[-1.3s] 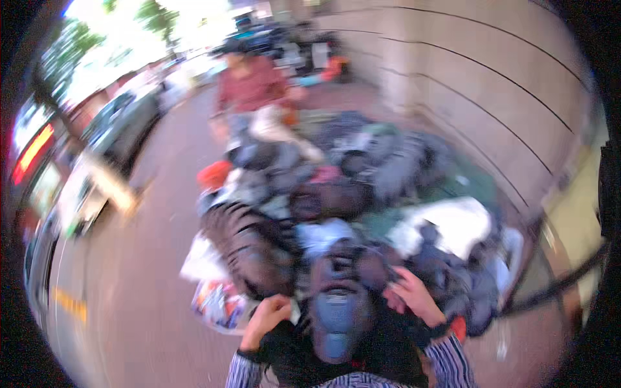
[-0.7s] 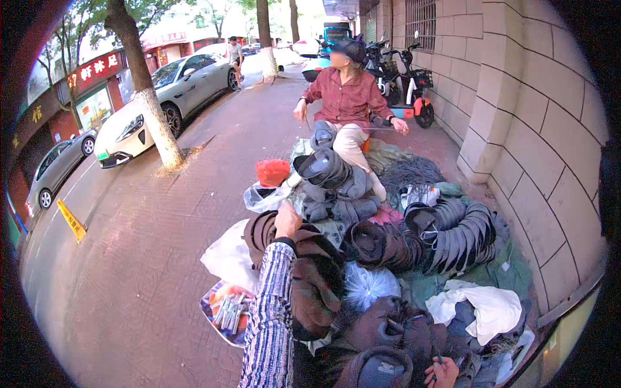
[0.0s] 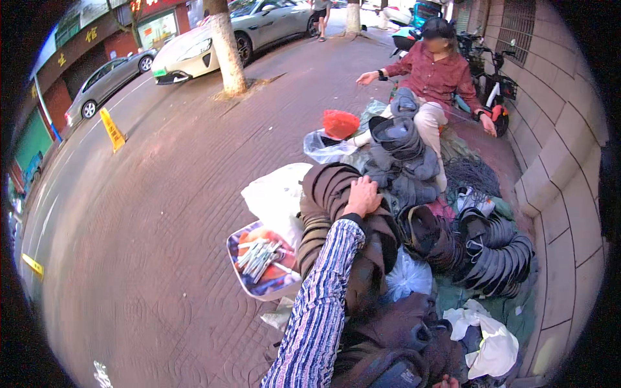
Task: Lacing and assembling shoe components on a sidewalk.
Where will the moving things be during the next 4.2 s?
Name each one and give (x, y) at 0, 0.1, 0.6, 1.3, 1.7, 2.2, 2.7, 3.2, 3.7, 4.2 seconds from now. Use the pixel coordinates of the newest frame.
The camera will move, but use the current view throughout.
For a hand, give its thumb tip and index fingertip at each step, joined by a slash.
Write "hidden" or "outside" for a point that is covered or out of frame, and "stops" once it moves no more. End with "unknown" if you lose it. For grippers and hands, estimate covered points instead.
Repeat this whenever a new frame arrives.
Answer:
stack of brown shoe uppers: (361, 221) (366, 222) (368, 222) (368, 222) (368, 222) (368, 222) (368, 222) (374, 222) (365, 216) (411, 238)
stack of brown shoe uppers with tan edges: (313, 236) (313, 236) (322, 230) (315, 240) (315, 240) (315, 240) (315, 240) (315, 240) (312, 224) (349, 218)
left hand: (380, 197)/(374, 188) (382, 199)/(377, 188) (349, 237)/(341, 221) (270, 253)/(272, 250) (288, 215)/(291, 221) (301, 204)/(304, 207) (298, 211)/(288, 203) (284, 194)/(288, 187) (314, 229)/(312, 217) (372, 244)/(348, 216)
right hand: (446, 381)/(445, 376) (449, 382)/(448, 377) outside (382, 381)/(408, 355) (406, 372)/(421, 344) (362, 326)/(359, 305) (322, 283)/(310, 257) (325, 283)/(314, 262) (322, 259)/(321, 233) (408, 261)/(431, 247)

